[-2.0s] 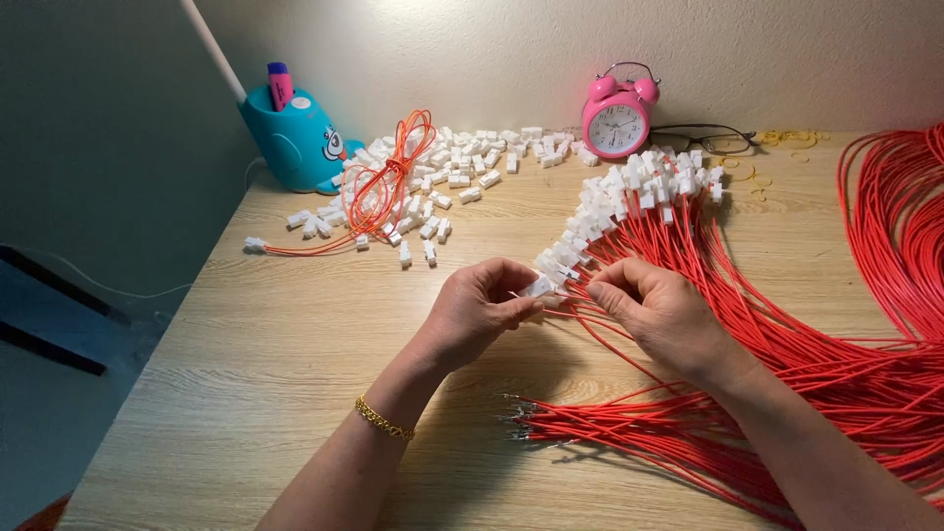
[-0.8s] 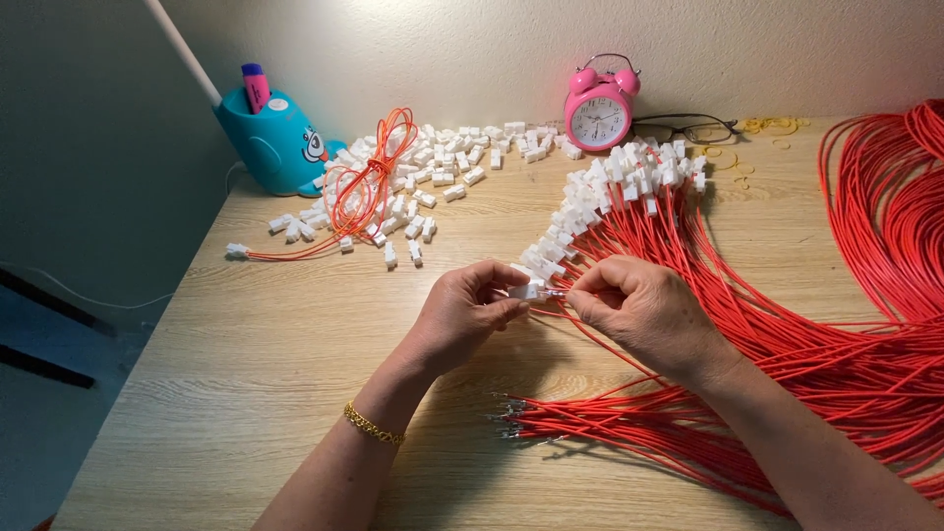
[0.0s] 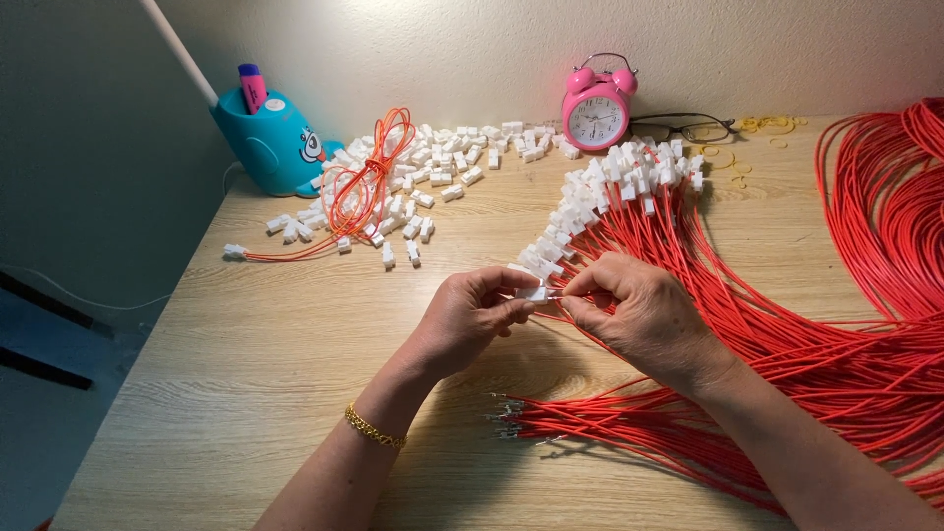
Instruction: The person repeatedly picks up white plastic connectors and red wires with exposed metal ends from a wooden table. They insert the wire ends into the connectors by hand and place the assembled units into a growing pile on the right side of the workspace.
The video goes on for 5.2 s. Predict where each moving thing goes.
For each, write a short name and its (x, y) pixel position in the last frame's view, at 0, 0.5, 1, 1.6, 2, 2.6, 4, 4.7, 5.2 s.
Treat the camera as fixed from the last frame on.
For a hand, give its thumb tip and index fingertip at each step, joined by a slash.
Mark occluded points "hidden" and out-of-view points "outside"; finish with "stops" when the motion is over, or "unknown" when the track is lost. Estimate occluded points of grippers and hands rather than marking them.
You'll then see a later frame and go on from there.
white plastic connector: (531, 294) (534, 291) (535, 291) (533, 292) (533, 295) (537, 295) (521, 274) stops
red wire with metal tip: (562, 298) (563, 295) (563, 296) (566, 295) (566, 299) (565, 300) (536, 311) (562, 280) (562, 280)
white plastic connector: (413, 252) (413, 252) (413, 252) (413, 252) (413, 252) (413, 252) hidden hidden (446, 270)
left hand: (534, 308)/(535, 284) (533, 304)/(534, 282) (534, 304)/(537, 282) (529, 298)/(532, 277) (534, 303)/(538, 279) (538, 305)/(543, 282) (446, 264)/(451, 235) (425, 268)/(418, 268) (466, 270)/(465, 247)
right hand: (564, 302)/(564, 295) (568, 301)/(568, 296) (568, 304)/(568, 298) (575, 300)/(577, 294) (570, 306)/(573, 300) (564, 307)/(569, 303) (545, 343)/(545, 338) (538, 408)/(559, 381) (545, 416)/(562, 413)

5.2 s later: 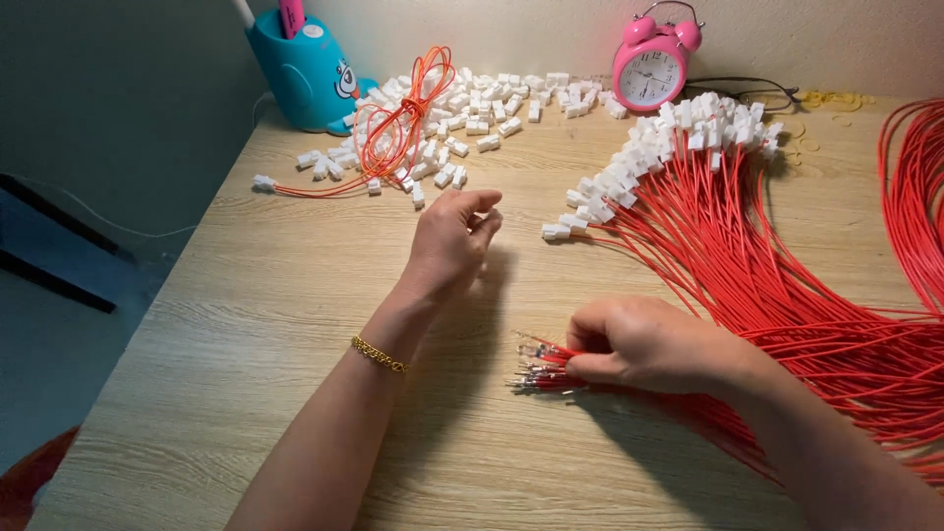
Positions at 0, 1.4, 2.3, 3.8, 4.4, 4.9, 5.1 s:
white plastic connector: (479, 217) (530, 259) (532, 248) (544, 252) (551, 258) (541, 248) (530, 264)
red wire with metal tip: (568, 361) (571, 267) (573, 262) (579, 264) (574, 269) (586, 280) (583, 295)
small bunch of red wires: (562, 354) (597, 255) (605, 245) (613, 253) (607, 258) (618, 229) (634, 217)
left hand: (497, 221)/(499, 197) (555, 256)/(558, 255) (534, 252)/(538, 218) (543, 245)/(540, 228) (553, 251)/(549, 235) (541, 245)/(534, 209) (508, 232)/(505, 194)
right hand: (568, 370)/(584, 369) (583, 270)/(583, 272) (587, 265)/(589, 271) (589, 271)/(596, 276) (587, 269)/(590, 275) (601, 236)/(599, 232) (616, 230)/(611, 229)

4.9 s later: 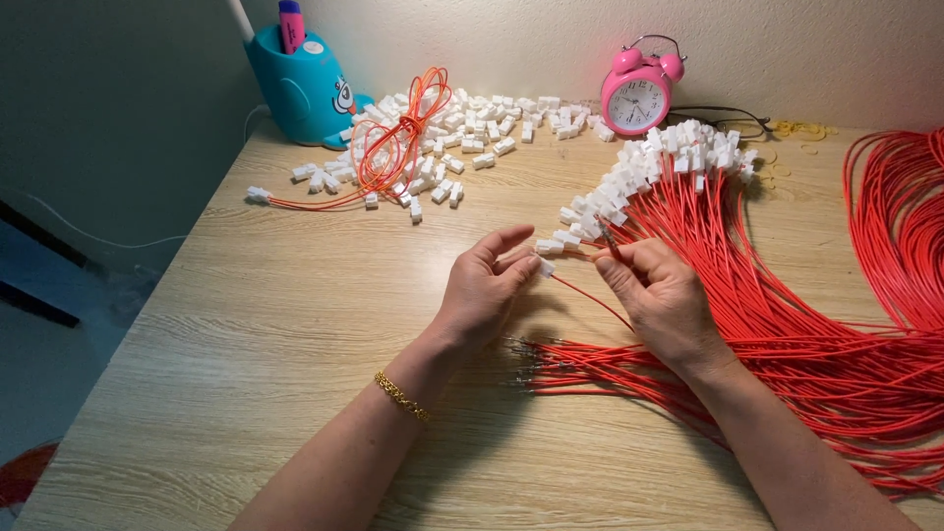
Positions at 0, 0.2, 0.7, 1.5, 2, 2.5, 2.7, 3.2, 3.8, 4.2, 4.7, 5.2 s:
white plastic connector: (543, 265) (532, 281) (532, 281) (532, 281) (562, 243) (554, 236) (554, 236) hidden hidden hidden hidden hidden
red wire with metal tip: (587, 296) (584, 311) (584, 311) (584, 311) (596, 260) (590, 256) hidden hidden hidden hidden hidden hidden
small bunch of red wires: (615, 248) (630, 237) (605, 247) (579, 227) (598, 237) (597, 221) (590, 229) (590, 221) (594, 221) stops
white plastic connector: hidden hidden hidden (487, 204) (517, 218) (527, 223) (521, 225) (530, 221) (523, 216) (529, 219) (533, 217) (539, 220)
left hand: (539, 262)/(532, 228) (506, 249)/(504, 212) (470, 210)/(453, 192) (486, 209)/(481, 206) (522, 218)/(515, 212) (526, 225)/(532, 210) (518, 230)/(525, 210) (526, 224)/(533, 205) (533, 222)/(528, 200) (524, 211)/(526, 201) (521, 210)/(521, 205) (531, 214)/(526, 208)
right hand: (598, 255)/(596, 250) (614, 249)/(608, 248) (597, 256)/(594, 269) (573, 240)/(576, 235) (582, 249)/(580, 244) (578, 225)/(574, 231) (571, 234)/(571, 234) (577, 227)/(575, 239) (579, 226)/(579, 237) (577, 233)/(583, 247) (581, 231)/(588, 236) (579, 236)/(586, 240)

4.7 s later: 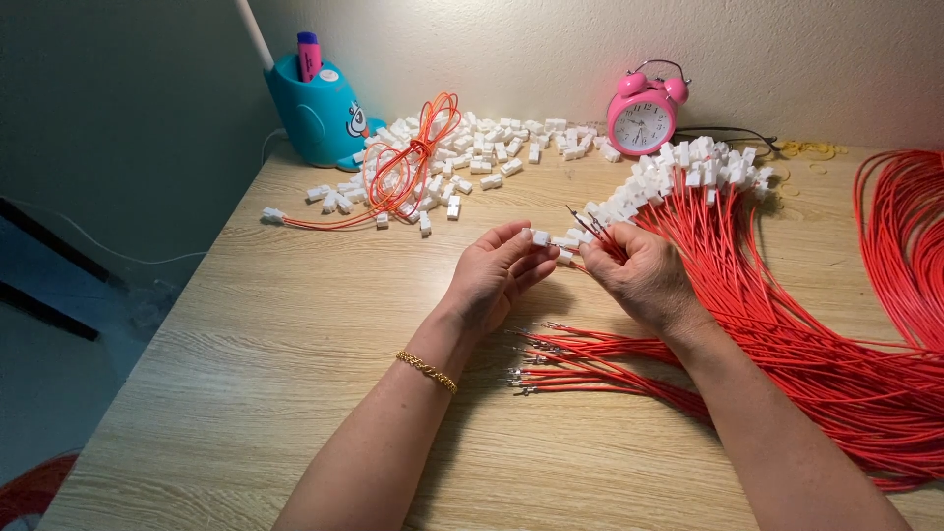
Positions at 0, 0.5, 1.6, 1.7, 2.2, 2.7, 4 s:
small bunch of red wires: (609, 245) (606, 245) (607, 245) (601, 249) (590, 244) (574, 296) (577, 263)
white plastic connector: (540, 237) (546, 240) (554, 246) (557, 250) (558, 254) (558, 254) hidden
red wire with metal tip: (572, 248) (572, 248) (574, 252) (574, 256) (588, 270) (588, 270) hidden
left hand: (528, 230)/(528, 225) (537, 234)/(533, 228) (546, 243)/(542, 232) (553, 247)/(547, 236) (522, 239)/(511, 212) (489, 231)/(489, 207) (534, 237)/(541, 237)
right hand: (587, 251)/(594, 256) (585, 256)/(593, 260) (583, 255)/(588, 260) (579, 258)/(583, 265) (580, 251)/(572, 254) (563, 315)/(572, 318) (572, 273)/(574, 279)

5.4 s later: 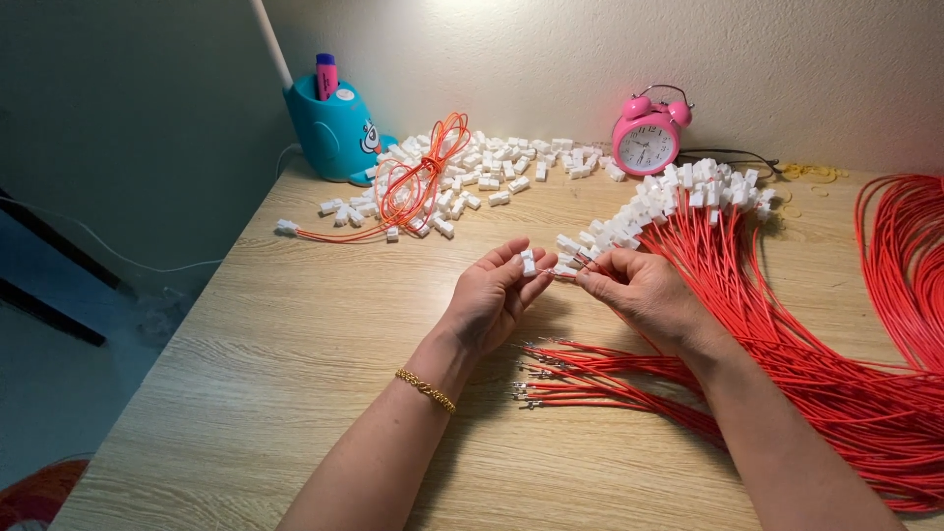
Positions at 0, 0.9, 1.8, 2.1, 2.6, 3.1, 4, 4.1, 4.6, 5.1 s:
white plastic connector: (528, 263) (534, 260) (547, 266) (551, 268) (552, 264) (559, 267) hidden hidden hidden hidden
left hand: (521, 258)/(526, 244) (526, 253)/(523, 238) (537, 258)/(533, 245) (543, 261)/(542, 248) (540, 259)/(540, 245) (550, 263)/(548, 249) (595, 210)/(594, 191) (586, 208)/(586, 198) (564, 230)/(568, 233) (549, 243)/(545, 230)
right hand: (579, 279)/(582, 281) (585, 281)/(585, 278) (577, 279)/(584, 275) (576, 277)/(585, 271) (577, 275)/(586, 273) (574, 273)/(589, 276) (545, 285)/(540, 261) (550, 281)/(548, 253) (555, 279)/(555, 273) (555, 281)/(560, 274)

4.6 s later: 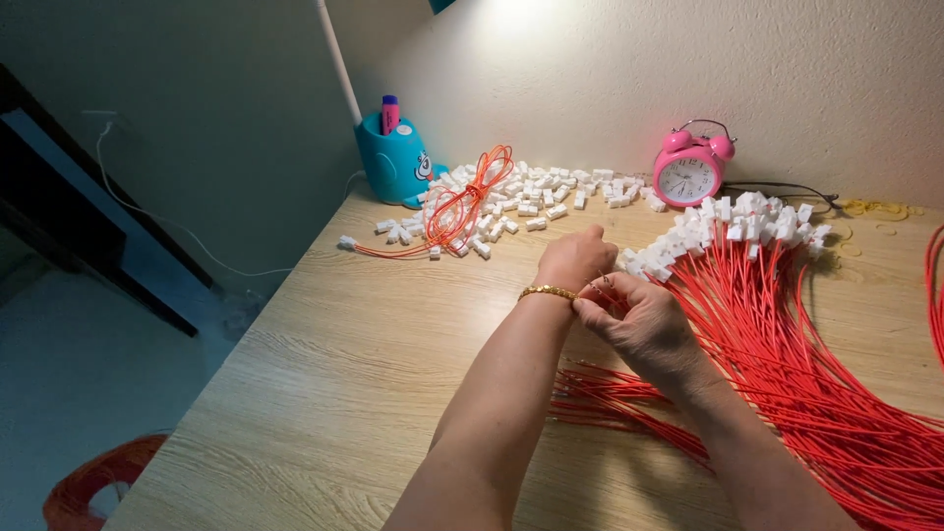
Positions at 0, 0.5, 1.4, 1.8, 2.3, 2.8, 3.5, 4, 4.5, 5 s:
coiled orange cable with white plug: (463, 207) (463, 207) (467, 194) (387, 140) (350, 257) (336, 277) stops
small bunch of red wires: (609, 301) (611, 297) (600, 258) (596, 274) (590, 284) (588, 275) (584, 278) (579, 286) (632, 334) (632, 334)
handful of white connectors: hidden hidden hidden (462, 242) (462, 242) (462, 242) (516, 245) (524, 253) (490, 265) (490, 265)
left hand: (599, 256)/(603, 260) (584, 268)/(581, 256) (482, 192)/(482, 185) (378, 135)/(377, 132) (344, 246)/(344, 243) (431, 208)/(395, 209) (514, 233)/(487, 225) (523, 260)/(523, 237) (584, 254)/(586, 250) (572, 283)/(571, 287)
right hand: (575, 301)/(577, 296) (575, 303)/(581, 297) (614, 286)/(613, 281) (609, 284)/(606, 280) (599, 291)/(600, 286) (599, 290)/(599, 285) (593, 294)/(591, 288) (586, 301)/(577, 295) (662, 284)/(658, 278) (691, 279)/(686, 276)

